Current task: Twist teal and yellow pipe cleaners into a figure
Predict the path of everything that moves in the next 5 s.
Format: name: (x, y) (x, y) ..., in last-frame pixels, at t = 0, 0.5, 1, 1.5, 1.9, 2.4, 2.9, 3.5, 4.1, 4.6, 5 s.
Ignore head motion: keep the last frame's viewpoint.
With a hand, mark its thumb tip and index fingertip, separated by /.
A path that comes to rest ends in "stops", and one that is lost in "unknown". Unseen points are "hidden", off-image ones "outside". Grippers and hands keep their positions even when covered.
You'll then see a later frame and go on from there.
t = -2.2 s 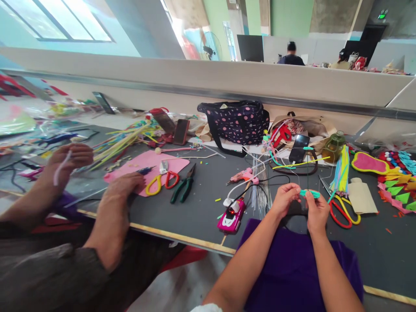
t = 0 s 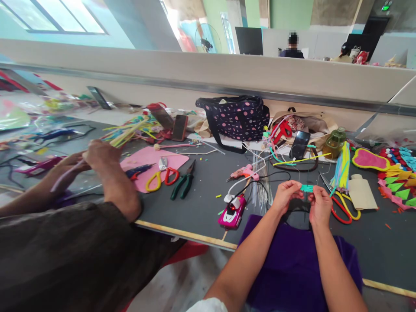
left hand: (302, 185)/(302, 187) (304, 187)/(304, 191) (304, 187)/(302, 192) (307, 191)/(307, 188) (306, 193)/(303, 192) (304, 193)/(304, 189) (306, 196)/(306, 192) (298, 184)/(302, 184) (306, 189)/(305, 189) (302, 185)/(302, 186) (298, 182)/(299, 187)
right hand: (315, 187)/(314, 191) (312, 187)/(309, 188) (311, 186)/(309, 191) (313, 186)/(311, 189) (313, 188)/(309, 188) (312, 191)/(309, 188) (313, 189)/(310, 188) (311, 187)/(309, 187) (315, 181)/(314, 180) (313, 183)/(311, 184) (309, 187)/(309, 186)

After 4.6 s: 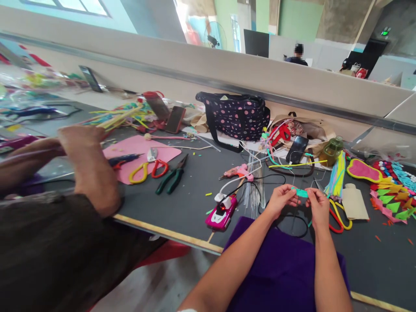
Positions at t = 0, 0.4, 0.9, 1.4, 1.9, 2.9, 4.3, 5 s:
right hand: (309, 190)/(306, 191) (304, 193)/(304, 192) (305, 192)/(304, 194) (302, 193)/(301, 194) (305, 191)/(302, 194) (311, 191)/(306, 190) (303, 193)/(302, 193) (333, 194)/(332, 197)

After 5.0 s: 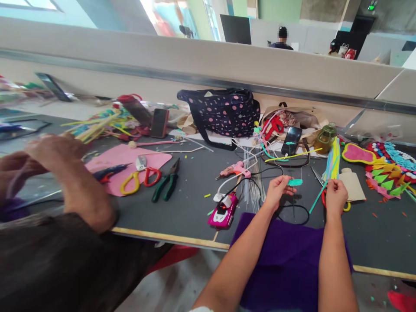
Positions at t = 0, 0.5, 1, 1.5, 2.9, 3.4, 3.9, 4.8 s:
long teal pipe cleaner: (326, 182) (326, 184) (323, 180) (311, 192) (332, 173) (326, 172) (326, 170) (324, 164)
right hand: (329, 180)/(329, 182) (325, 187)/(325, 189) (319, 186)/(318, 186) (305, 201)/(299, 205) (328, 177)/(327, 177) (331, 176)/(330, 177) (325, 180)/(326, 184) (325, 174)/(323, 177)

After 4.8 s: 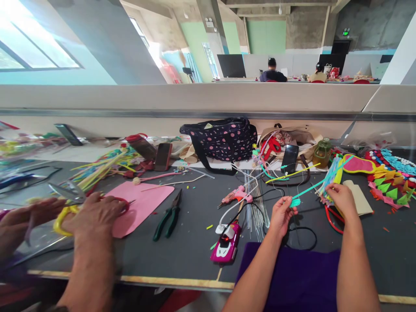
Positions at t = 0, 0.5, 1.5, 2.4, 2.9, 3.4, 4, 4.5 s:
long teal pipe cleaner: (323, 181) (323, 180) (321, 179) (320, 182) (323, 185) (327, 184) (331, 188) (334, 190)
right hand: (328, 189)/(327, 191) (328, 194)/(325, 191) (330, 190)/(326, 190) (297, 194)/(297, 194) (300, 191)/(301, 193) (303, 191)/(304, 192) (310, 188)/(313, 190) (315, 187)/(317, 191)

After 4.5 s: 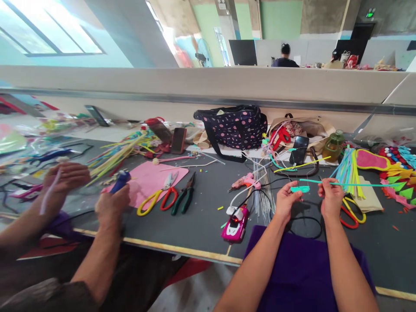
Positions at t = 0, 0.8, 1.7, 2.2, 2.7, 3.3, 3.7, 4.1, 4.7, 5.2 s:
small teal pipe cleaner figure with wires: (300, 189) (297, 186) (287, 192) (288, 192) (296, 187) (308, 196) (309, 198) (310, 199) (313, 202) (313, 206)
long teal pipe cleaner: (344, 184) (343, 187) (338, 181) (338, 181) (343, 178) (347, 168) (339, 169) (333, 166) (331, 166) (326, 167)
left hand: (303, 193)/(298, 184) (297, 188)/(295, 183) (293, 192)/(294, 179) (294, 190)/(295, 184) (291, 185)/(291, 187) (310, 197)/(307, 196) (312, 200)/(307, 198) (314, 201)/(308, 199) (315, 204)/(311, 201) (317, 208)/(313, 204)
right hand: (324, 179)/(326, 183) (318, 182)/(319, 181) (324, 180)/(323, 185) (324, 180)/(322, 186) (323, 181)/(323, 185) (319, 182)/(320, 185) stops

